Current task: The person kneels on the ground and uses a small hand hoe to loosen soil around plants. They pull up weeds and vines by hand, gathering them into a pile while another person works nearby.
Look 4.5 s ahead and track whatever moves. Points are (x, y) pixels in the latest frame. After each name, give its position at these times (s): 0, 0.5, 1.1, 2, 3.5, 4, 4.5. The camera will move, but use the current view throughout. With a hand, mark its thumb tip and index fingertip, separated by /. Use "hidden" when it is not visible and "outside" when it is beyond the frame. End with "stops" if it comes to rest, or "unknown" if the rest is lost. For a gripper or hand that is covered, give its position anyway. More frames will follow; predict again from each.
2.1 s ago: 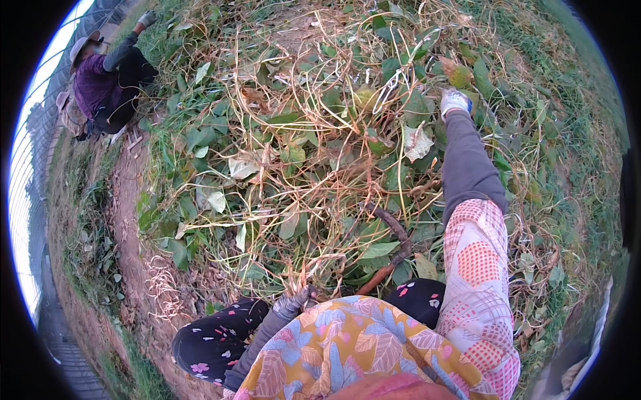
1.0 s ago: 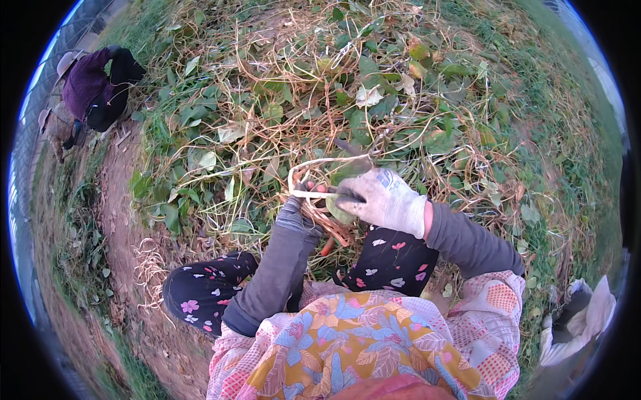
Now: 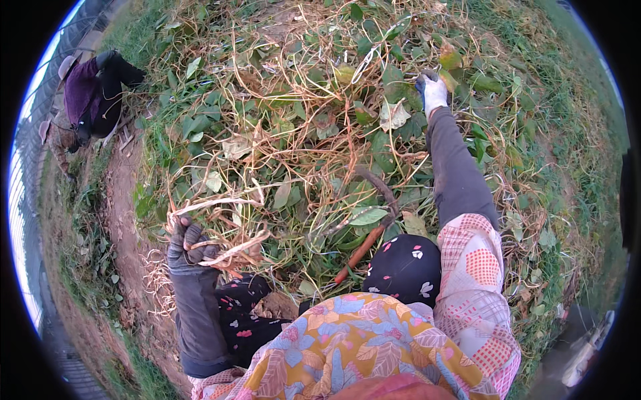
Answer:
bunch of dried bean pods: (208, 238) (216, 229) (267, 228) (269, 240) (254, 207) (263, 225) (302, 243)
bean vine with yellow leaf: (450, 60) (450, 60) (450, 60) (450, 60) (442, 66) (452, 91) (447, 143)
pale dried bean pod: hidden hidden (450, 122) (284, 244) hidden hidden hidden
pale dried bean pod: hidden hidden hidden hidden hidden (470, 97) (424, 193)
left hand: (173, 226)/(184, 219) (184, 221)/(195, 221) (249, 217)/(261, 218) (240, 216)/(253, 218) (232, 209)/(246, 195) (246, 220)/(261, 208) (303, 239)/(314, 234)
right hand: (419, 79)/(417, 76) (410, 73)/(405, 75) (432, 145)/(433, 142) (299, 258)/(304, 242) (439, 67)/(437, 66) (493, 101)/(486, 104) (422, 221)/(413, 214)

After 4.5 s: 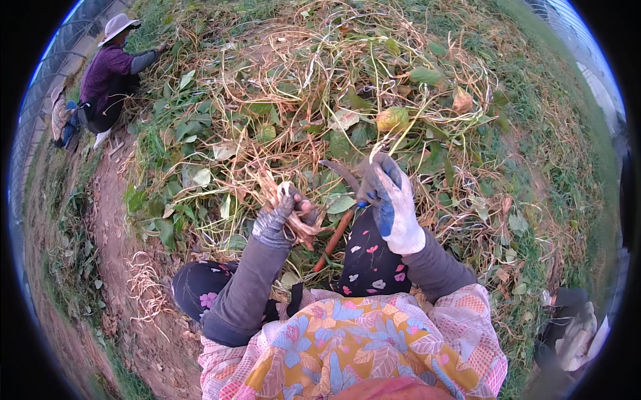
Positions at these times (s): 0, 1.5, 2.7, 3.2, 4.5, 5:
bunch of dried bean pods: (285, 205) (315, 224) (247, 242) (229, 200) (247, 209) (245, 204)
bean vine with yellow leaf: (393, 120) (395, 123) (407, 117) (408, 104) hidden hidden
pale dried bean pod: (376, 152) (351, 191) hidden hidden hidden hidden
left hand: (286, 200)/(295, 198) (332, 215)/(329, 217) (255, 235)/(256, 238) (217, 187)/(225, 194) (240, 199)/(249, 206) (243, 200)/(249, 204)
right hand: (376, 172)/(370, 169) (386, 154)/(375, 159) (417, 179)/(419, 173) (404, 77)/(403, 78) (408, 91)/(410, 92) (382, 88)/(389, 87)

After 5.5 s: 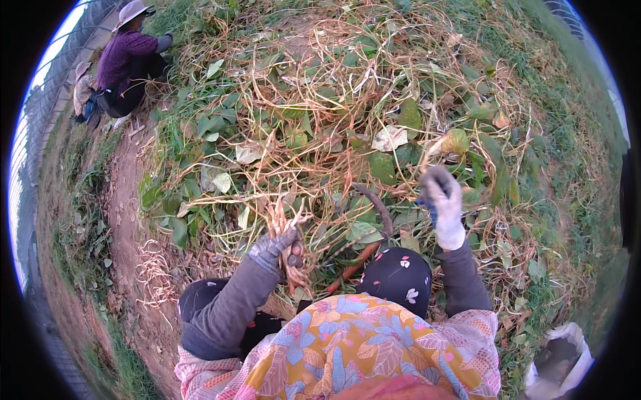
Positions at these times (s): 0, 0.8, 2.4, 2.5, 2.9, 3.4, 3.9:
bunch of dried bean pods: (287, 240) (218, 223) (277, 238) (279, 241) (295, 265) (238, 231) (273, 163)
pale dried bean pod: hidden hidden (369, 201) (354, 218) (291, 273) hidden hidden
left hand: (289, 230)/(297, 237) (210, 209)/(218, 205) (280, 227)/(285, 227) (286, 228)/(290, 229) (298, 226)/(307, 227) (226, 218)/(233, 200) (271, 147)/(275, 149)
right hand: (427, 179)/(424, 175) (376, 131)/(377, 125) (374, 216)/(375, 202) (361, 233)/(362, 217) (304, 292)/(301, 269) (415, 166)/(413, 153) (330, 118)/(337, 112)

